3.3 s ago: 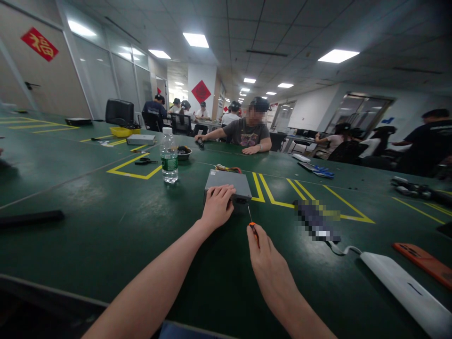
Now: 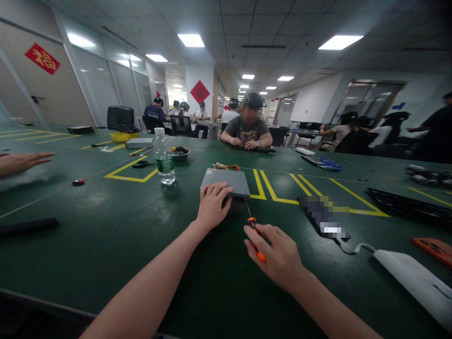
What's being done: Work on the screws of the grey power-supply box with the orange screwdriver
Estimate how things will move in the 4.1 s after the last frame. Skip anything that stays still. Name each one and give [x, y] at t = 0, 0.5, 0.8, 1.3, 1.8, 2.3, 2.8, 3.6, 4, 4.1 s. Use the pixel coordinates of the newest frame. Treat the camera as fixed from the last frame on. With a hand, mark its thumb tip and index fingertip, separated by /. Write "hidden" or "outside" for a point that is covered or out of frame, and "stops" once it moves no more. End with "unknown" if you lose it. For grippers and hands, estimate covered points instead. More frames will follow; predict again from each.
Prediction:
orange and black screwdriver: [254, 227] [251, 225] [255, 225] [244, 224] [235, 229] [234, 227] [233, 227] [235, 228] [241, 222] [241, 223]
right hand: [251, 242]/[245, 233] [250, 242]/[246, 236] [255, 237]/[253, 238] [244, 238]/[241, 236] [231, 256]/[226, 240] [232, 259]/[228, 239] [232, 257]/[230, 239] [234, 259]/[228, 238] [238, 248]/[235, 233] [241, 250]/[235, 233]

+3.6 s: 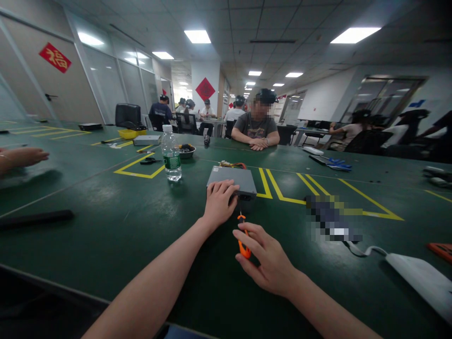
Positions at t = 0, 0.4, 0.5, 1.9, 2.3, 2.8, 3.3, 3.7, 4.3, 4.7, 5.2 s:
right hand: [241, 255]/[235, 235] [246, 245]/[243, 230] [248, 247]/[243, 230] [236, 254]/[235, 237] [235, 256]/[230, 238] [237, 255]/[232, 236] [238, 250]/[229, 238] [241, 246]/[229, 237] [240, 245]/[232, 234] [247, 233]/[245, 230] [248, 231]/[247, 231]

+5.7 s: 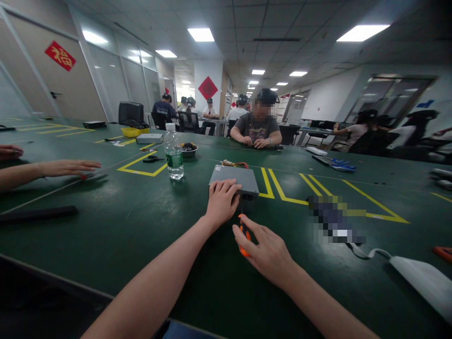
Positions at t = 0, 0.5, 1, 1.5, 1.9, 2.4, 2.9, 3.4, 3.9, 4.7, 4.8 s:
orange and black screwdriver: [243, 224] [246, 223] [250, 224] [251, 222] [248, 224] [255, 221] [275, 223] [273, 221] [272, 222] [268, 222] [263, 224]
right hand: [244, 241]/[235, 230] [243, 242]/[240, 232] [247, 240]/[246, 236] [248, 233]/[249, 233] [248, 236]/[244, 232] [255, 229]/[255, 226] [276, 227]/[274, 225] [273, 226]/[272, 225] [270, 227]/[269, 225] [263, 242]/[264, 239] [258, 247]/[258, 240]

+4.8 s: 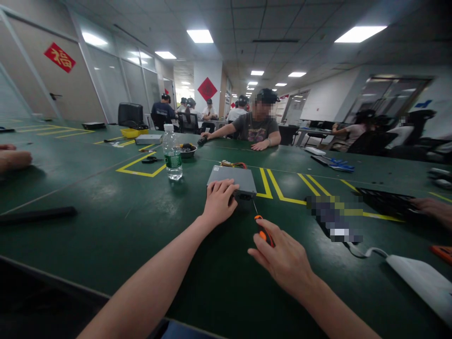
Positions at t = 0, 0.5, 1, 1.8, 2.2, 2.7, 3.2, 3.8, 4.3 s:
orange and black screwdriver: [260, 223] [258, 224] [261, 223] [250, 221] [248, 220] [243, 225] stops
right hand: [254, 246]/[255, 240] [256, 243]/[253, 235] [262, 242]/[257, 232] [249, 240]/[246, 234] [248, 240]/[244, 234] [242, 247]/[239, 243] [236, 254]/[230, 237] stops

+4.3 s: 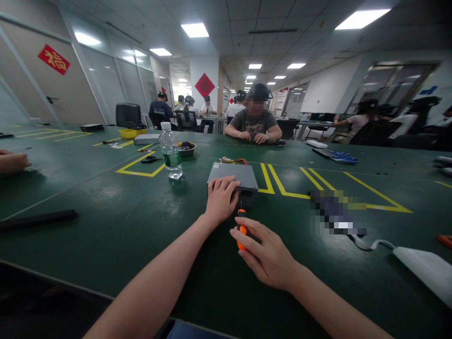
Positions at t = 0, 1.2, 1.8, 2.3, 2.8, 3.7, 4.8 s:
orange and black screwdriver: [242, 221] [246, 218] [245, 221] [245, 217] [246, 219] [249, 218] [274, 221]
right hand: [242, 250]/[233, 233] [245, 247]/[241, 231] [242, 250]/[241, 236] [242, 241]/[239, 230] [249, 235]/[243, 231] [253, 218]/[255, 226] [277, 228]/[276, 220]

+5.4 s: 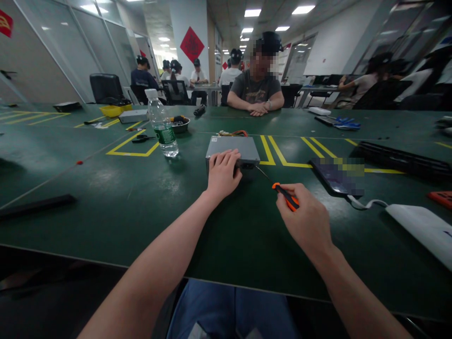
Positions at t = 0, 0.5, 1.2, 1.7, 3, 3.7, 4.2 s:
orange and black screwdriver: [278, 188] [278, 189] [268, 190] [268, 188] [268, 188] [265, 192] [265, 193]
right hand: [281, 195]/[281, 188] [280, 195]/[280, 189] [267, 198]/[267, 192] [274, 205]/[263, 200] [269, 215]/[265, 209] [265, 223]/[261, 205] [265, 222]/[262, 208]

